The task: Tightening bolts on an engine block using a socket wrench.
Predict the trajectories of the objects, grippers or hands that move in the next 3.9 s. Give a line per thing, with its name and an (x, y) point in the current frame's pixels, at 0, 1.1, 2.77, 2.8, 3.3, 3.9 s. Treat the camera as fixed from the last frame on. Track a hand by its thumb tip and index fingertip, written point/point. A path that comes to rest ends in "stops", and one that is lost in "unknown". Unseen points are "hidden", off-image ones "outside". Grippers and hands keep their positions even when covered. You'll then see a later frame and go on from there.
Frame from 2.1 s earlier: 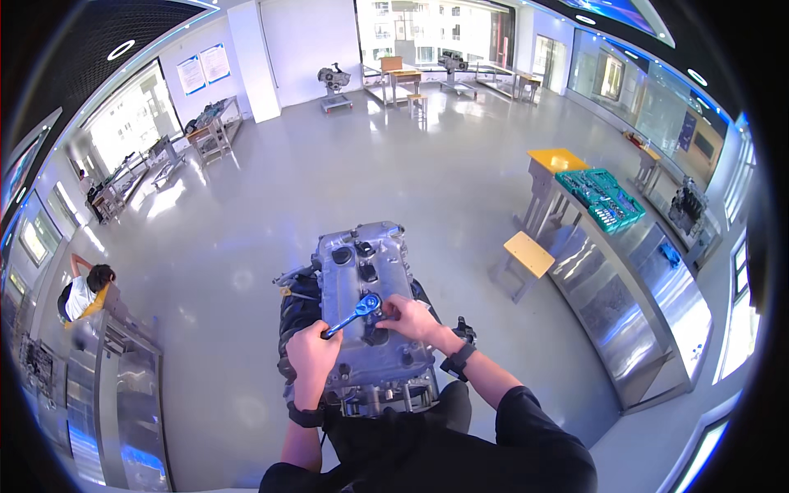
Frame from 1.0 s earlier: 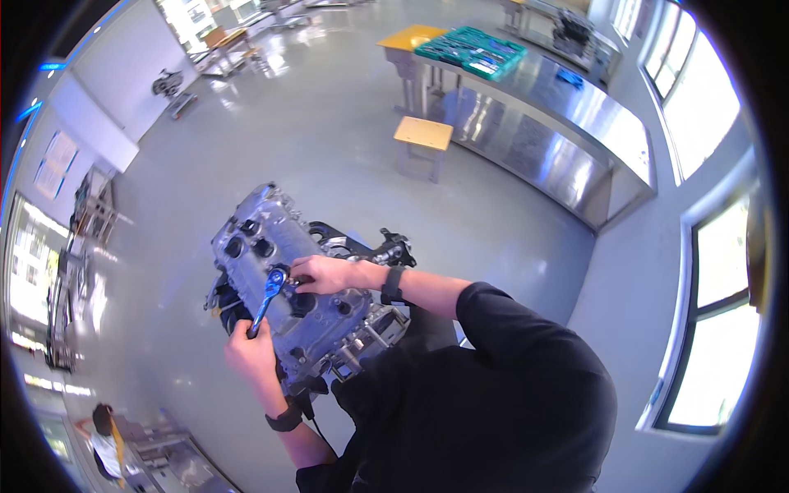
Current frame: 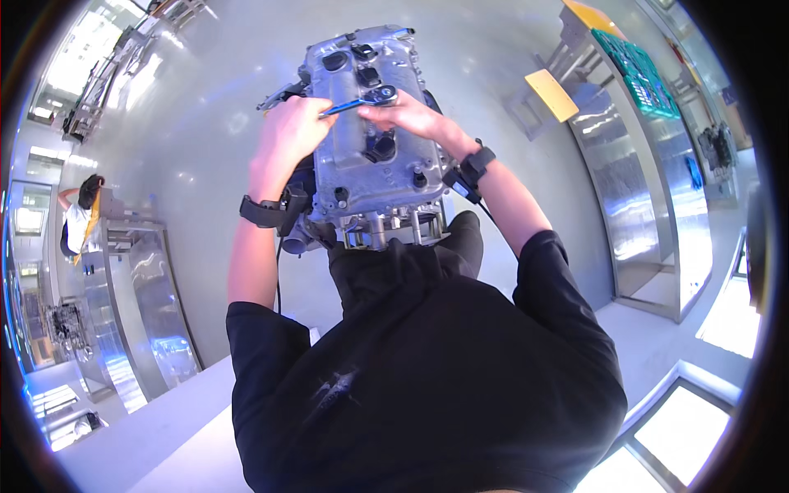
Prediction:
ratchet socket wrench with dark grip: (345, 107) (344, 128) (346, 128) (336, 126) (352, 77) (402, 47)
left hand: (333, 117)/(328, 117) (314, 143)/(297, 137) (322, 163)/(315, 158) (305, 148)/(300, 148) (335, 58)/(299, 66) (406, 75)/(389, 59)
right hand: (363, 114)/(375, 119) (375, 110)/(376, 107) (370, 97)/(373, 111) (369, 100)/(373, 112) (364, 103)/(372, 117) (363, 114)/(368, 98)

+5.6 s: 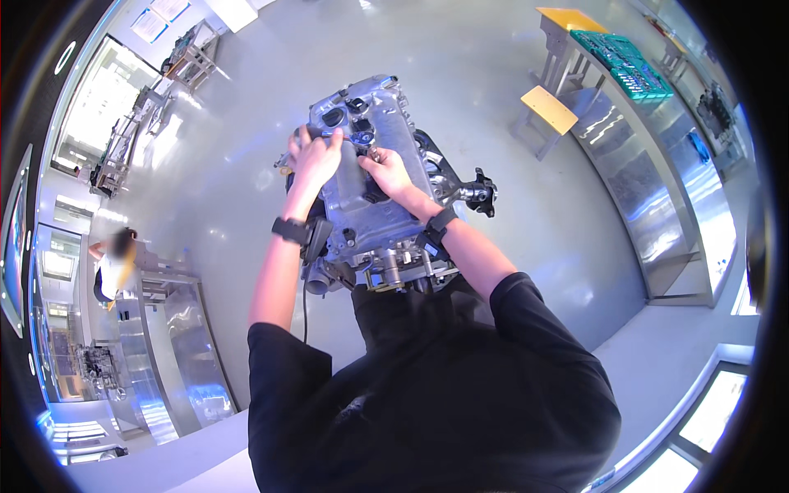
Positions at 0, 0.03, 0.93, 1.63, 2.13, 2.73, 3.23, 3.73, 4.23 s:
ratchet socket wrench with dark grip: (341, 142) (344, 139) (431, 177) (323, 154) (422, 116) (410, 197) (402, 199) stops
left hand: (330, 136)/(327, 150) (337, 129)/(331, 142) (416, 155)/(402, 157) (299, 162)/(301, 174) (426, 132)/(408, 136) (369, 144)/(372, 149) (318, 144)/(313, 141) stops

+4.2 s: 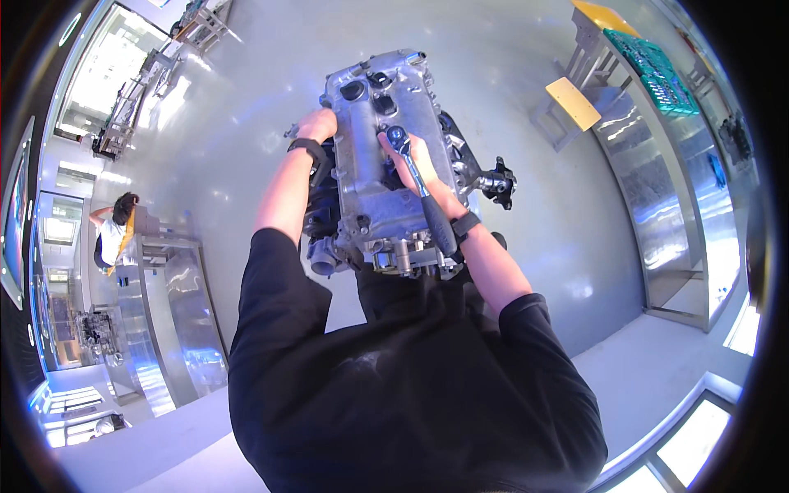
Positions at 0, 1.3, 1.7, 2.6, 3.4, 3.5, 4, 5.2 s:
ratchet socket wrench with dark grip: (423, 192) (362, 165) (360, 122) (401, 81) (468, 172) (447, 186) (360, 140) (454, 98)
left hand: (328, 119)/(327, 119) (352, 196)/(342, 192) (326, 130)/(313, 114) (427, 112)/(402, 78) (453, 163)/(434, 165) (440, 170)/(428, 169) (337, 168)/(336, 173) (450, 108)/(450, 107)
right hand: (383, 140)/(386, 145) (386, 142)/(383, 147) (390, 134)/(392, 143) (402, 142)/(398, 135) (418, 149)/(411, 140) (414, 148)/(406, 140) (393, 132)/(397, 139) (406, 138)/(405, 135)

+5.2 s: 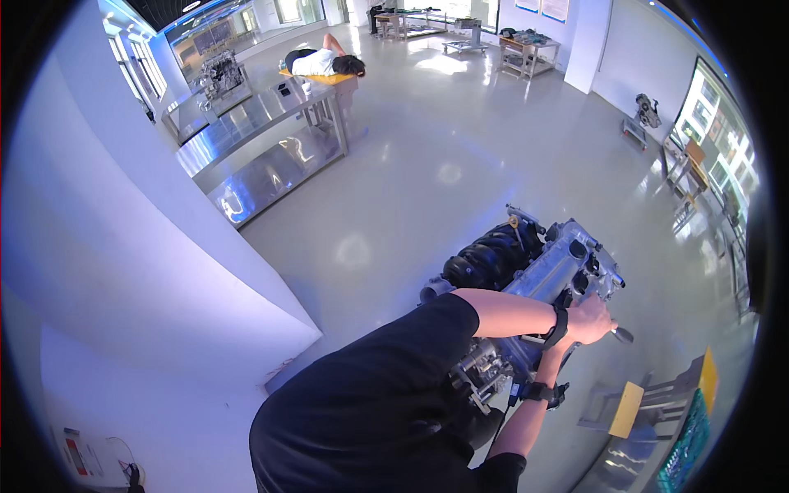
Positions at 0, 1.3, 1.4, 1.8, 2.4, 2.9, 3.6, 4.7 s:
ratchet socket wrench with dark grip: (609, 328) (587, 288) (586, 303) (598, 360) (562, 312) (574, 277) (581, 366) (581, 278)
left hand: (600, 329)/(601, 329) (595, 279)/(585, 284) (605, 301)/(595, 304) (597, 356)/(586, 345) (551, 347)/(545, 335) (571, 260)/(545, 268) (574, 360)/(579, 359) (588, 263)/(566, 277)
right hand: (566, 312)/(565, 309) (571, 301)/(563, 313) (570, 304)/(563, 308) (563, 314)/(561, 314) (566, 306)/(561, 313) (570, 301)/(565, 310) (557, 325)/(558, 321) (572, 301)/(565, 313)

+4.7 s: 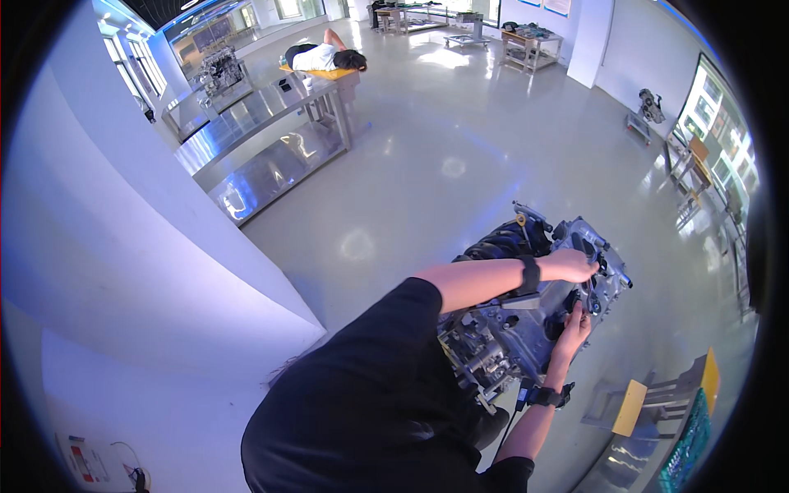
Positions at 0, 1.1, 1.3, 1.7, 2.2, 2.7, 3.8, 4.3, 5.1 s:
ratchet socket wrench with dark grip: (589, 279) (574, 364) (555, 351) (567, 268) hidden hidden (589, 288) (615, 292) hidden
left hand: (597, 264)/(574, 277) (579, 371)/(576, 357) (570, 359)/(569, 351) (541, 265)/(537, 253) (606, 281)/(595, 288) (589, 351)/(591, 351) (591, 281)/(578, 279) (599, 324)/(604, 318) (611, 318)/(609, 314)
right hand: (580, 302)/(573, 314) (569, 319)/(573, 314) (569, 316)/(572, 311) (573, 298)/(566, 306) (581, 293)/(573, 296) (573, 292)/(569, 293) (580, 299)/(574, 307) (579, 307)/(580, 303) (583, 296)/(577, 290)

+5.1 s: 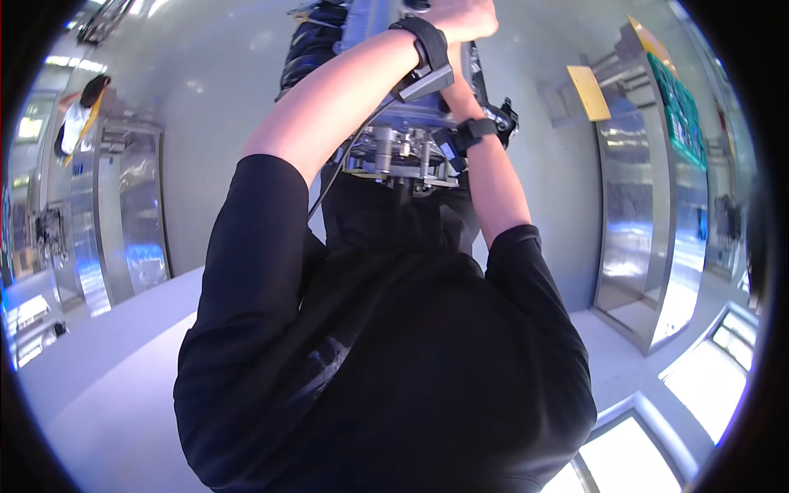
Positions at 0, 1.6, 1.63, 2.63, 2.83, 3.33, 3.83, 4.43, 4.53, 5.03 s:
ratchet socket wrench with dark grip: hidden (498, 14) (499, 14) outside outside hidden hidden hidden hidden outside
left hand: (477, 14)/(473, 13) (478, 32)/(482, 32) (478, 32)/(482, 31) outside (456, 1)/outside outside outside outside stops
right hand: (426, 18)/(415, 19) (445, 67)/(448, 49) (446, 67)/(449, 50) (435, 51)/(435, 29) (436, 38)/(433, 27) (419, 29)/(415, 36) (478, 38)/(473, 40) (480, 75)/(484, 71) (463, 69)/(470, 61) (468, 74)/(474, 67)

